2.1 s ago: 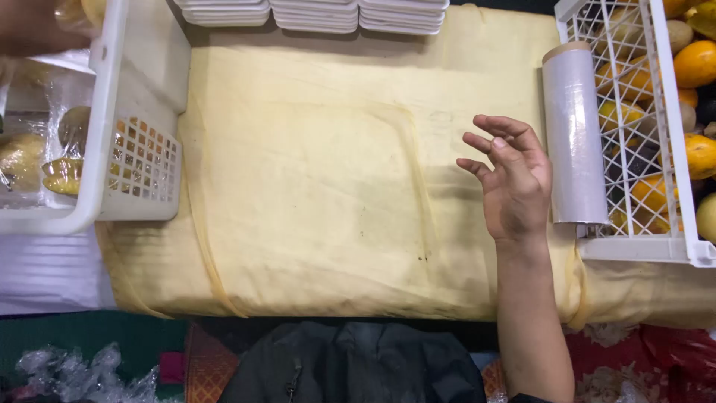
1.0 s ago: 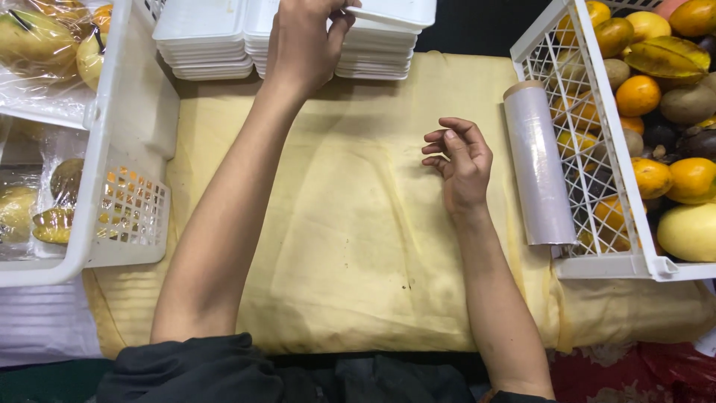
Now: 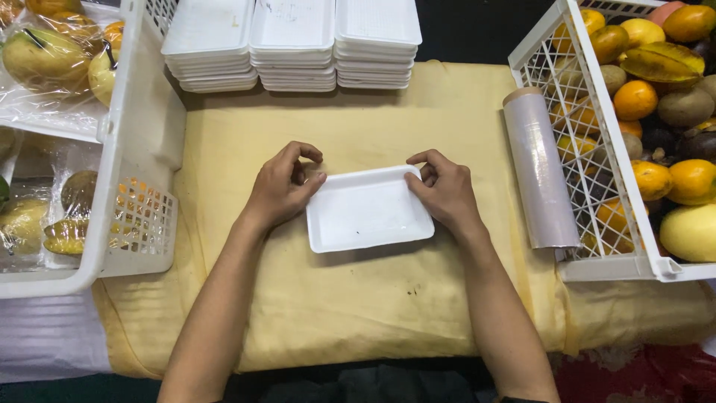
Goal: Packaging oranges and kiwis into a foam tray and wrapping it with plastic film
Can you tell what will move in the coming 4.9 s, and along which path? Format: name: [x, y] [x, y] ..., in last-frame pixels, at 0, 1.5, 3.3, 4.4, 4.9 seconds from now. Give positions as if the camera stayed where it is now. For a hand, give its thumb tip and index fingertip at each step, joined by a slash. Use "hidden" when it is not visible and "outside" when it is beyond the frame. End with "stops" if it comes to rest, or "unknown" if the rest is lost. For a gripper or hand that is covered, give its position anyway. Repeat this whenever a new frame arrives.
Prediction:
blemished orange: [649, 180] [677, 161] [332, 194] [331, 203] [329, 199]
orange with a green spot: [691, 181] [691, 181] [691, 181] [535, 208] [403, 195]
left hand: [318, 178]/[316, 162] [310, 163]/[312, 144] [329, 219]/[337, 169] [525, 237]/[538, 162] [398, 221]/[388, 152]
right hand: [410, 177]/[410, 161] [665, 185]/[692, 139] outside [557, 216]/[553, 148] [393, 211]/[412, 157]

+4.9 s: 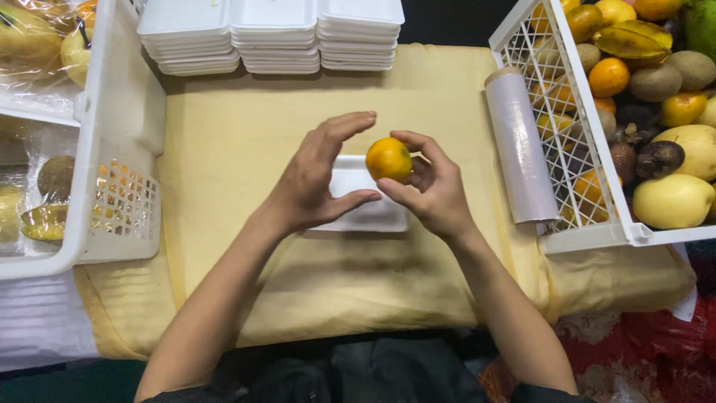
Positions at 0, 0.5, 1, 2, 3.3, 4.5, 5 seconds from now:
blemished orange: [316, 174] [315, 174] [317, 175] [311, 148] stops
orange with a green spot: [388, 161] [350, 170] [352, 139] stops
brown kiwi: [656, 82] [656, 82] [656, 82] [656, 82] [472, 155] [346, 176] [349, 176]
left hand: [385, 193]/[373, 122] [316, 198]/[326, 155] [328, 216]/[328, 143] [319, 221]/[318, 123] [437, 187]/[463, 131] [334, 191]/[347, 162] [336, 193]/[346, 162]
right hand: [380, 185]/[397, 133] [352, 196]/[355, 148] [367, 194]/[372, 137] [459, 161]/[464, 127] [487, 154]/[479, 127] [587, 105]/[595, 86] [668, 92]/[698, 38]

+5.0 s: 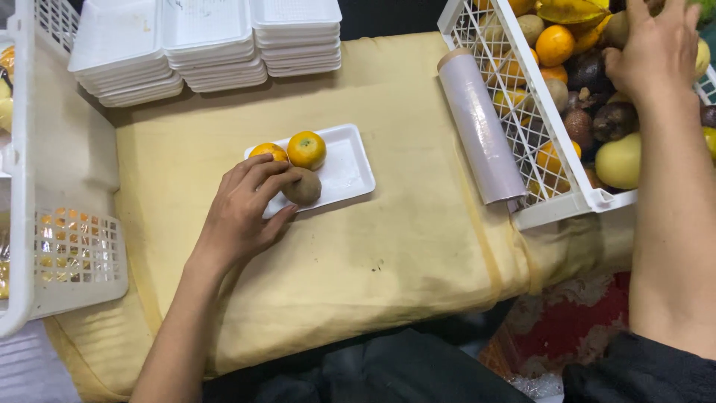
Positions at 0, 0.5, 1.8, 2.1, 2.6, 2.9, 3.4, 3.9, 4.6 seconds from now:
brown kiwi: [624, 29] [578, 24] [338, 175] stops
roll of plastic film: [482, 128] [482, 128] [482, 128] [466, 129] [427, 137] [417, 131] [381, 131] [385, 123] [402, 118]
left hand: [292, 206]/[295, 174] [330, 182]/[331, 155] [325, 185]/[324, 174] [326, 183]/[327, 169] [329, 180]/[330, 165] [355, 163]/[359, 143] [350, 128]/[350, 129] [338, 139]/[340, 144] [367, 166]/[364, 171]
right hand: [609, 53]/outside [562, 36]/[585, 3] [377, 157]/[375, 128] [463, 142]/[469, 121] [437, 149]/[449, 134] [437, 152]/[442, 128] [383, 181]/[413, 131] [372, 179]/[418, 121] [395, 166]/[422, 116]

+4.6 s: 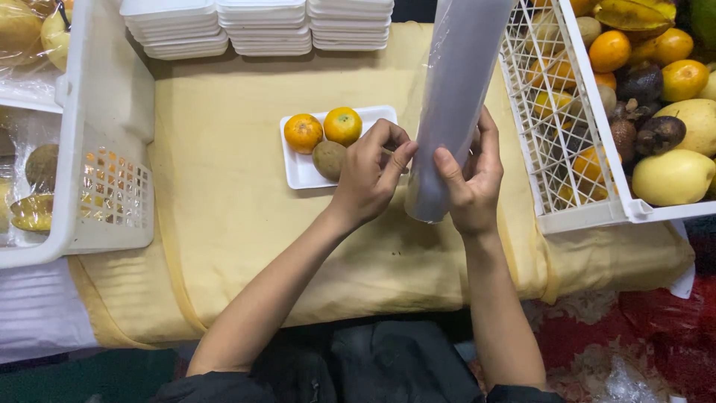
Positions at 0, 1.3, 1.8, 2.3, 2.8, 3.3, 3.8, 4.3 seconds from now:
roll of plastic film: [456, 98] [471, 108] [464, 117] [452, 121] [444, 120] [440, 111] [419, 111] [413, 112]
left hand: [414, 142]/[408, 148] [387, 142]/[415, 129] [358, 134]/[382, 106] [298, 137]/[307, 100] [246, 143]/[248, 107] [228, 144]/[230, 110] [239, 158]/[245, 129] [242, 148]/[241, 129]
right hand: [441, 147]/[476, 99] [446, 140]/[465, 108] [442, 152]/[461, 120] [425, 163]/[443, 127] [432, 143]/[437, 108] [432, 130]/[438, 100] [409, 109]/[420, 77] [408, 111]/[415, 81]

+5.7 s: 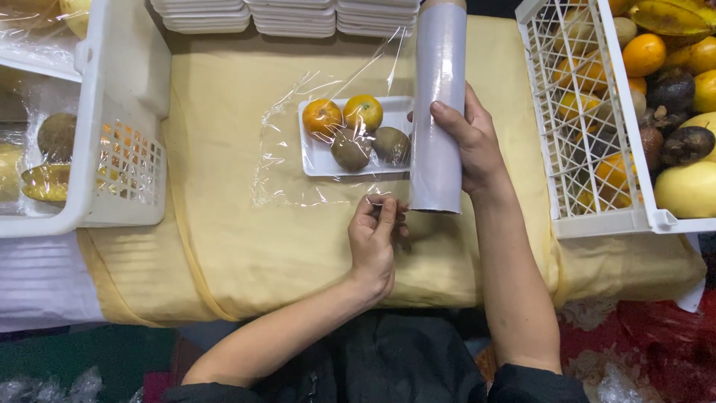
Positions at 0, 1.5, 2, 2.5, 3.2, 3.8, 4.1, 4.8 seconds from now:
roll of plastic film: [439, 105] [462, 107] [483, 101] [494, 102] [527, 96] [527, 102] [534, 104] [525, 111]
left hand: [391, 197]/[393, 200] [230, 76]/[227, 85] [196, 78]/[220, 69] [189, 90]/[208, 75] [189, 103]/[207, 92] [177, 138]/[204, 96] [178, 134]/[203, 99] [217, 128]/[215, 121]
right hand: [429, 103]/[433, 73] [457, 111]/[468, 68] [472, 114]/[474, 87] [484, 121]/[486, 93] [513, 117]/[536, 55] [522, 104]/[557, 56] [533, 97]/[549, 59] [519, 112]/[546, 72]

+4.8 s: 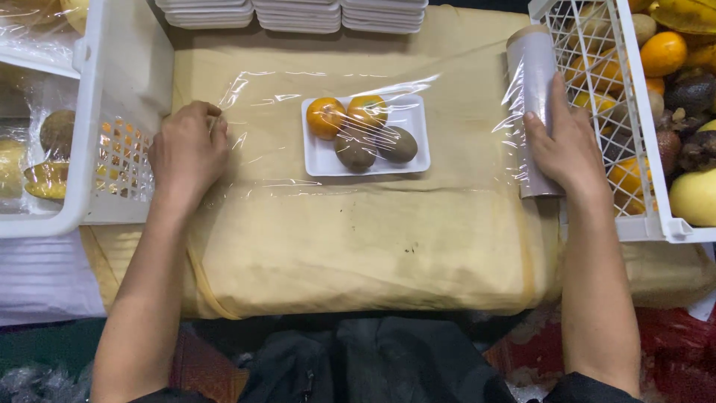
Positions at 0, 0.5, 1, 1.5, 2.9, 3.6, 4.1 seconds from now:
left hand: [218, 125]/[216, 118] [436, 152]/[444, 136] [530, 171]/[521, 180] [534, 181]/[518, 179] [539, 182]/[524, 190] [543, 181]/[534, 179] [537, 176]/[527, 185]
right hand: [530, 114]/[560, 72] [529, 135]/[559, 100] [548, 133]/[569, 101] [552, 134]/[569, 104] [555, 133]/[568, 104] [553, 130]/[564, 102] [550, 135]/[563, 104]

